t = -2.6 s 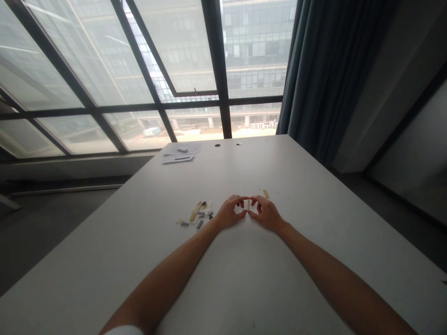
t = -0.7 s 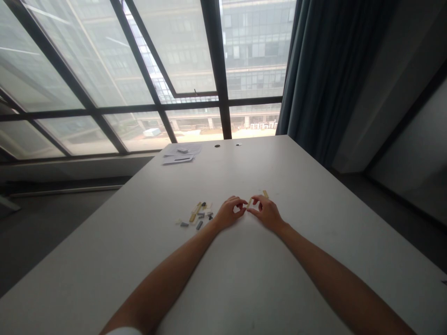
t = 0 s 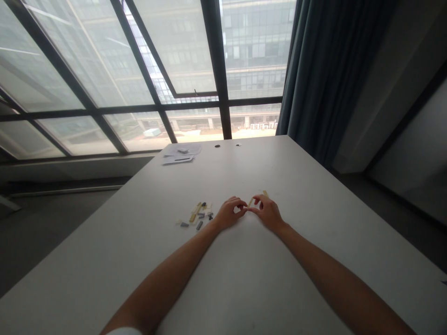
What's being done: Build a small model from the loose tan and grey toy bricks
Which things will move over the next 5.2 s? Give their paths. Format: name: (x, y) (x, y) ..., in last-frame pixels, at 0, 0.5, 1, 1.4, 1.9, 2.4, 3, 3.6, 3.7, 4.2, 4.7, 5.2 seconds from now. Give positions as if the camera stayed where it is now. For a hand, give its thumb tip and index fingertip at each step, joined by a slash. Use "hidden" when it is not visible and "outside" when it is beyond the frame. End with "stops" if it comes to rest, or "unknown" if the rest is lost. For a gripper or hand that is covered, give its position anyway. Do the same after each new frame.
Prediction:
left hand: (246, 209)/(247, 209) (247, 210)/(246, 209) (242, 207)/(243, 207) (241, 205)/(242, 205) (240, 203)/(241, 203) (241, 202)/(243, 201) stops
right hand: (250, 205)/(253, 200) (251, 204)/(253, 202) (253, 204)/(251, 201) (252, 205)/(251, 205) (252, 206)/(250, 206) (251, 206)/(250, 208) (249, 209)/(250, 209) (249, 209)/(250, 211) (249, 209)/(250, 211) (250, 208)/(249, 211) (249, 210)/(248, 208) (249, 213)/(245, 200)

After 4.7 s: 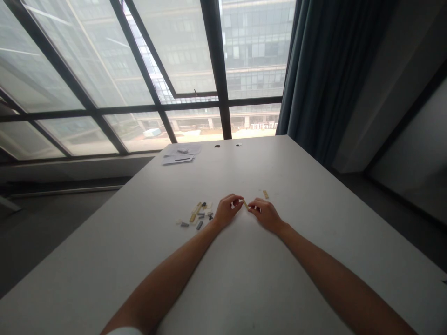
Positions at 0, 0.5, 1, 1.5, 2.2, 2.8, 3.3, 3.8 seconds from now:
right hand: (249, 209)/(248, 208) (249, 213)/(245, 200) (249, 214)/(245, 201) (248, 214)/(246, 203) (248, 215)/(246, 203) (248, 215)/(246, 203) (248, 215)/(246, 204) (249, 209)/(251, 198)

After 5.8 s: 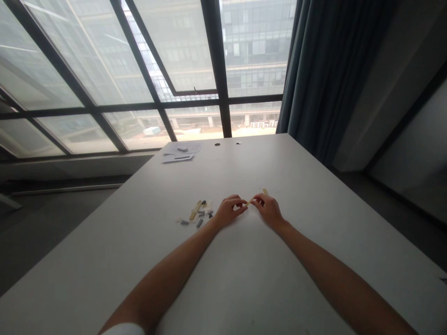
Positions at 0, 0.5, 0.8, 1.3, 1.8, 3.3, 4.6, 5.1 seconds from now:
thin tan toy brick plate: (249, 202) (249, 201) (248, 201) (247, 200) (247, 200) (271, 192) (268, 192) (267, 193)
left hand: (247, 207)/(247, 205) (245, 205)/(247, 203) (243, 202)/(245, 201) (241, 200)/(244, 198) stops
right hand: (252, 201)/(253, 201) (253, 199)/(253, 198) (252, 201)/(253, 202) (251, 205)/(251, 205) (252, 205)/(251, 204) (273, 191)/(274, 193) (274, 193)/(269, 192) (274, 194)/(269, 193)

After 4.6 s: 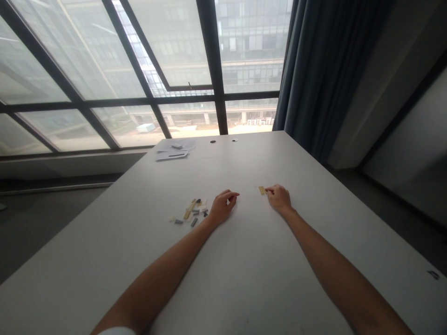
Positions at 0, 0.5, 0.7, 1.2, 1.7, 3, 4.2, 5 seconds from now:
right hand: (270, 191)/(265, 190) (269, 191)/(264, 190) (269, 192)/(265, 190) (269, 191)/(264, 190) (269, 192)/(264, 191) (269, 192)/(264, 191) (269, 191)/(264, 190) (246, 207)/(241, 209)

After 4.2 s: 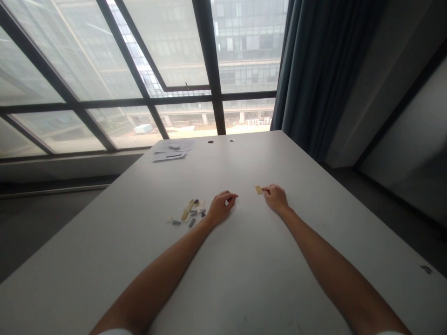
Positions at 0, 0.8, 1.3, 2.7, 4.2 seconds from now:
left hand: (234, 199)/(239, 198) (235, 201)/(239, 201) (235, 202)/(239, 202) (234, 201)/(236, 199) (192, 213)/(190, 206)
right hand: (267, 191)/(262, 190) (245, 207)/(239, 209) (245, 209)/(240, 211) stops

